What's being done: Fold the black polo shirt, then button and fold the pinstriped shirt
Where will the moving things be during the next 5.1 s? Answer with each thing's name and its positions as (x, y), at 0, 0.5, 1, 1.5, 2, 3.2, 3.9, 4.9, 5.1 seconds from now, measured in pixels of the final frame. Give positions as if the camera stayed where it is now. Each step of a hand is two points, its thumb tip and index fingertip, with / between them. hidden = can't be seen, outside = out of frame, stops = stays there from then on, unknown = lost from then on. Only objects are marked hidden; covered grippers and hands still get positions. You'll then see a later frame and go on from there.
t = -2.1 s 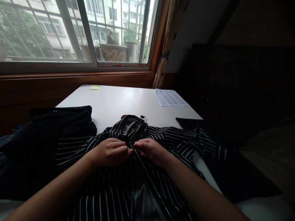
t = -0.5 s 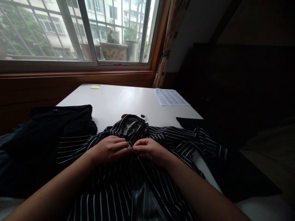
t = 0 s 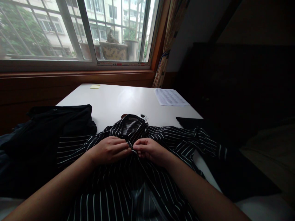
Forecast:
left hand: (129, 153)/(129, 152) (129, 153)/(130, 153) (128, 154)/(129, 154) (129, 153)/(131, 153) (125, 148)/(132, 143) (124, 140)/(126, 129) stops
right hand: (134, 148)/(134, 149) (133, 148)/(135, 149) (133, 148)/(135, 149) (133, 148)/(135, 148) (133, 147)/(135, 148) (132, 160)/(127, 157) (133, 152)/(128, 146) (133, 153)/(130, 150) (133, 153)/(129, 146)

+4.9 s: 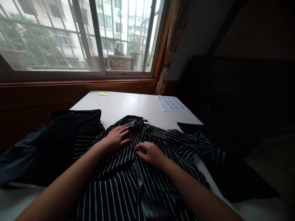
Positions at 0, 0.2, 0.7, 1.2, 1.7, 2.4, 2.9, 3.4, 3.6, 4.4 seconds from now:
black pinstriped shirt: (142, 170) (142, 169) (141, 169) (141, 168) (140, 166) stops
right hand: (138, 153)/(136, 151) (138, 153)/(134, 147) (137, 153)/(134, 148) (138, 153)/(135, 150) (139, 152)/(134, 149) (138, 152)/(135, 149) (139, 152)/(134, 142) (137, 153)/(134, 148) (137, 153)/(135, 149) (137, 155)/(132, 151)

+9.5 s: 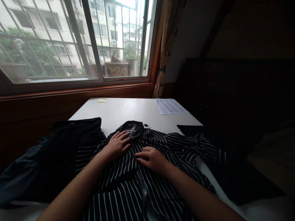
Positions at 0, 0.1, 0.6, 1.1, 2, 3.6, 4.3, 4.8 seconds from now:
black pinstriped shirt: (142, 173) (142, 172) (142, 172) (141, 170) (143, 169) (147, 172) (147, 167) (149, 166)
left hand: (130, 145)/(132, 139) (130, 145)/(132, 139) (121, 126)/(119, 134) (127, 152)/(130, 147) (125, 140)/(128, 137) (143, 185)/(143, 191) (144, 169)/(146, 167) (143, 168)/(145, 167)
right hand: (138, 160)/(135, 155) (138, 160)/(135, 156) (139, 159)/(135, 156) (143, 152)/(139, 148) (150, 160)/(149, 158) (151, 169)/(153, 167) (153, 162)/(152, 163) (155, 158)/(155, 158)

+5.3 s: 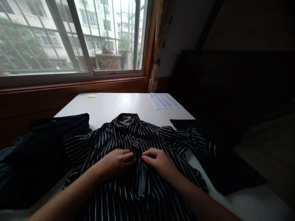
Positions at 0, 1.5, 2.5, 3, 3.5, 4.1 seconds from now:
right hand: (143, 157)/(141, 157) (141, 155)/(139, 162) (139, 162)/(138, 159) stops

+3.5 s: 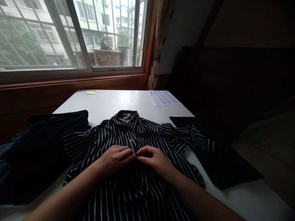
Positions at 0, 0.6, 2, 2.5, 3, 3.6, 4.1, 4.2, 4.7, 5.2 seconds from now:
left hand: (133, 159)/(134, 158) (133, 157)/(132, 157) (132, 159)/(133, 158) (132, 160)/(133, 159) (132, 159)/(133, 159) (132, 160)/(133, 160) (132, 157)/(135, 155) (132, 157)/(134, 156) (131, 156)/(133, 154) (124, 147)/(131, 143)
right hand: (138, 159)/(137, 155) (138, 157)/(138, 156) (139, 155)/(134, 154) (139, 157)/(135, 156) (140, 156)/(137, 156) (140, 157)/(137, 157) (140, 156)/(136, 156) (140, 156)/(136, 156) (139, 156)/(139, 157) (135, 173)/(134, 158)

